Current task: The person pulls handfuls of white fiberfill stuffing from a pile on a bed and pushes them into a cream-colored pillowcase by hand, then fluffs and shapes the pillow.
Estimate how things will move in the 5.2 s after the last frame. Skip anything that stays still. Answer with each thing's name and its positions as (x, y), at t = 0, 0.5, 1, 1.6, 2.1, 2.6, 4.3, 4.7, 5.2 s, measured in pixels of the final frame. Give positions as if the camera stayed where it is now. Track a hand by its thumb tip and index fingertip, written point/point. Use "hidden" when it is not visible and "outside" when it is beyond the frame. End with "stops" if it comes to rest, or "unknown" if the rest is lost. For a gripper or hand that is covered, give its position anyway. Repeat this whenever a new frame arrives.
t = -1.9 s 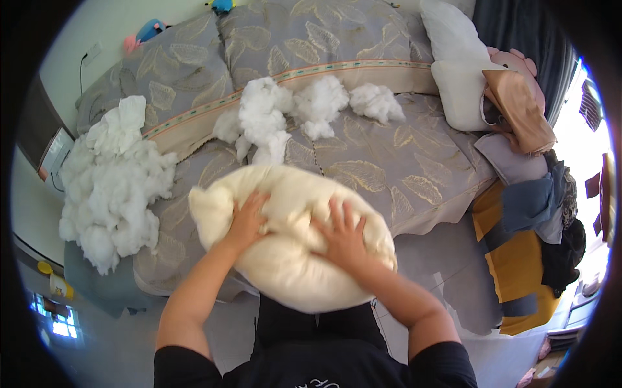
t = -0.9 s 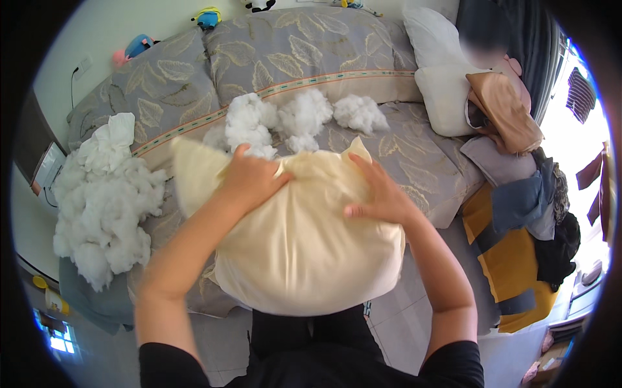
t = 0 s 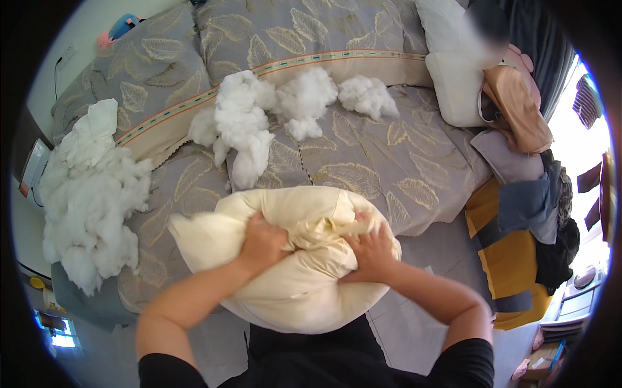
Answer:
cream-colored stuffed pillowcase: (292, 257) (296, 228) (299, 196) (284, 240) (275, 230) (263, 237) (254, 286) (242, 268) (260, 283)
left hand: (295, 235)/(281, 234) (305, 136)/(276, 138) (127, 259)/(94, 204) (280, 249)/(254, 222) (247, 248)/(229, 232) (226, 231)/(227, 219) (227, 297)/(211, 283) (228, 255)/(204, 226) (248, 313)/(201, 281)
right hand: (343, 272)/(345, 225) (343, 190)/(359, 104) (385, 154)/(377, 132) (294, 246)/(300, 188) (309, 245)/(303, 222) (274, 240)/(284, 176) (227, 286)/(222, 270) (244, 206)/(240, 202) (270, 307)/(250, 291)

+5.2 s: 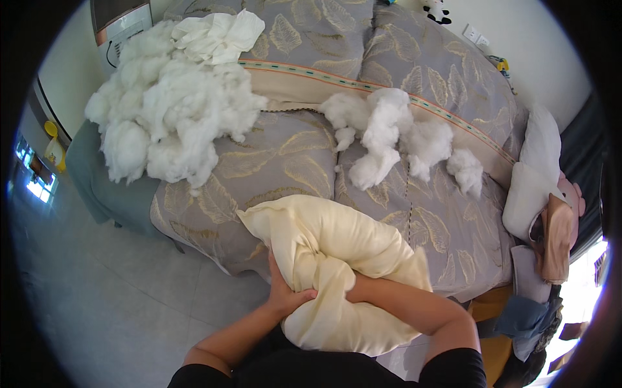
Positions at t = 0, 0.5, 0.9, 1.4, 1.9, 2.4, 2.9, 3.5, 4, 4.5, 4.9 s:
cream-colored stuffed pillowcase: (335, 275) (318, 247) (318, 256) (316, 247) (329, 249) (304, 239) (312, 258) (350, 236) (358, 247) (366, 245) (312, 242)
left hand: (317, 296)/(274, 244) (299, 260)/(243, 223) (293, 292)/(261, 242) (283, 259)/(275, 211) (307, 274)/(304, 238) (263, 231)/(255, 195) (301, 252)/(293, 229) (309, 267)/(303, 214) (342, 267)/(347, 233) (322, 235)/(316, 186) (261, 208)/(245, 188)
right hand: (326, 299)/(313, 276) (285, 212)/(285, 186) (285, 261)/(271, 235) (294, 209)/(290, 177) (325, 234)/(318, 226) (280, 195)/(279, 186) (306, 242)/(306, 235) (421, 195)/(437, 167) (354, 265)/(353, 264) (423, 234)/(425, 216) (311, 236)/(312, 232)

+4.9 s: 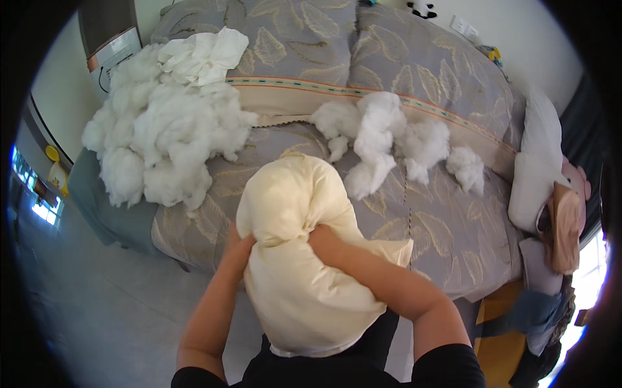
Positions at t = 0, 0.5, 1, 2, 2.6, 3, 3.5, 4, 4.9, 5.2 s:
cream-colored stuffed pillowcase: (309, 257) (285, 242) (299, 246) (307, 239) (379, 274) (386, 256) (383, 267) (411, 284) (283, 188) (296, 185)
left hand: (255, 227)/(239, 208) (259, 228)/(255, 199) (280, 227)/(278, 204) (295, 199)/(291, 178) (345, 318)/(350, 282) (345, 258)/(343, 233) (383, 279)/(391, 247) (410, 309)/(432, 256) (327, 226)/(314, 202) (341, 220)/(329, 196)
right hand: (309, 251)/(310, 247) (293, 221)/(296, 212) (290, 215)/(293, 207) (313, 185)/(313, 179) (366, 334)/(361, 329) (364, 280)/(365, 270) (390, 283)/(396, 258) (390, 253)/(400, 232) (354, 198)/(359, 178) (372, 189)/(377, 175)

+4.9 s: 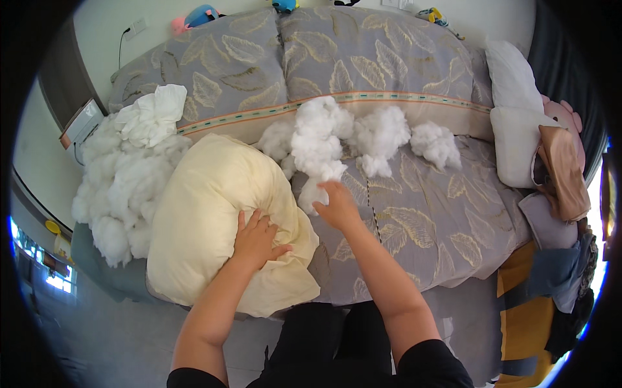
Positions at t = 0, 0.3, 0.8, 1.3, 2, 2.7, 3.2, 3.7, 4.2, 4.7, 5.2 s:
small handful of white fiberfill: (316, 194) (322, 186) (361, 238) (348, 231) (358, 234) (357, 230) (355, 232) (366, 239) (356, 257) (346, 248) (374, 238)
left hand: (290, 248)/(276, 226) (302, 239)/(286, 218) (354, 238)/(356, 235) (349, 231)/(349, 223) (356, 243)/(358, 233) (332, 235)/(335, 225) (337, 232)/(338, 225) (351, 241)/(354, 232) (351, 247)/(352, 238) (341, 237)/(340, 229) (333, 240)/(332, 237)
right hand: (314, 213)/(316, 191) (332, 199)/(333, 184) (372, 246)/(372, 241) (368, 244)/(366, 242) (364, 245)/(366, 239) (393, 235)/(399, 222) (388, 235)/(394, 223) (370, 243)/(374, 228) (370, 246)/(372, 240) (356, 260)/(364, 236) (370, 252)/(378, 234)

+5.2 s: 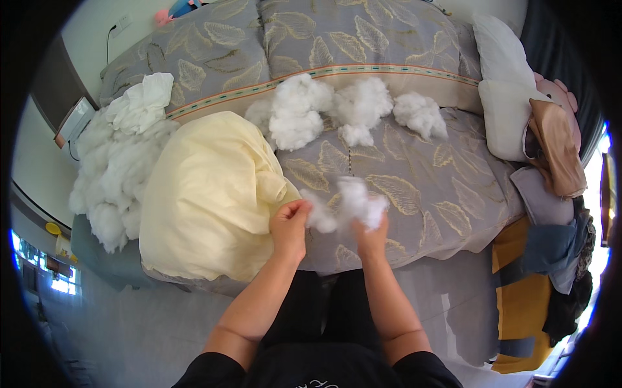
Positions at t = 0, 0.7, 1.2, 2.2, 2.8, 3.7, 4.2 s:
cream-colored stuffed pillowcase: (214, 197) (213, 200) (206, 204) (215, 205) (214, 199) (210, 191) (199, 192)
small handful of white fiberfill: (354, 205) (315, 213) (240, 228) (255, 241) (259, 216) (227, 205) (227, 205)
large white fiberfill clump: (298, 111) (298, 111) (298, 111) (298, 111) (298, 111) (312, 117) (358, 156)
left hand: (311, 207)/(310, 204) (210, 220)/(217, 214) (217, 223)/(217, 214) (245, 234)/(236, 215) (268, 219)/(259, 198) (260, 191)/(257, 179) (217, 189)/(214, 185)
right hand: (348, 218)/(356, 199) (309, 217)/(319, 199) (248, 231)/(253, 212) (262, 257)/(252, 237) (256, 239)/(254, 226) (320, 142)/(320, 129) (343, 158)/(346, 132)

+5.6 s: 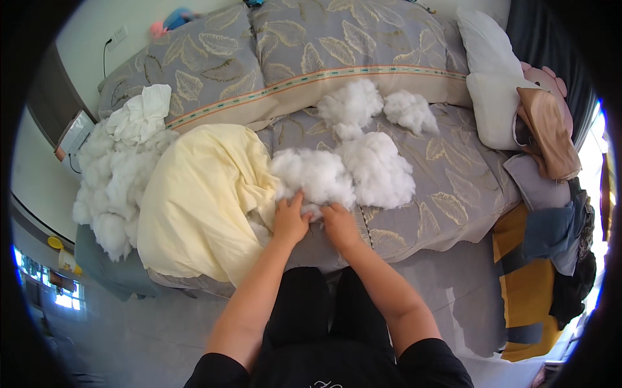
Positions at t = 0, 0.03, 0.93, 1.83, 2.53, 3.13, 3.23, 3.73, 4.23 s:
medium white fiberfill clump: (313, 178) (314, 179) (316, 177) (311, 177) (308, 149) (312, 148) (312, 148) (320, 145) (336, 168)
small white fiberfill tuft: hidden hidden hidden hidden (371, 201) (344, 191) (334, 197) (343, 185) (356, 206)
left hand: (305, 211)/(300, 197) (300, 211)/(296, 199) (319, 214)/(322, 217) (322, 205)/(321, 202) (307, 167)/(308, 169) (312, 190)/(316, 190) (323, 194)/(324, 194) (310, 170)/(303, 167) (300, 183)/(298, 181)
right hand: (322, 222)/(321, 208) (328, 218)/(328, 205) (337, 204)/(340, 202) (333, 209)/(338, 197) (373, 188)/(376, 177) (346, 191)/(347, 182) (334, 195)/(334, 188) (337, 178)/(337, 175) (358, 179)/(362, 175)

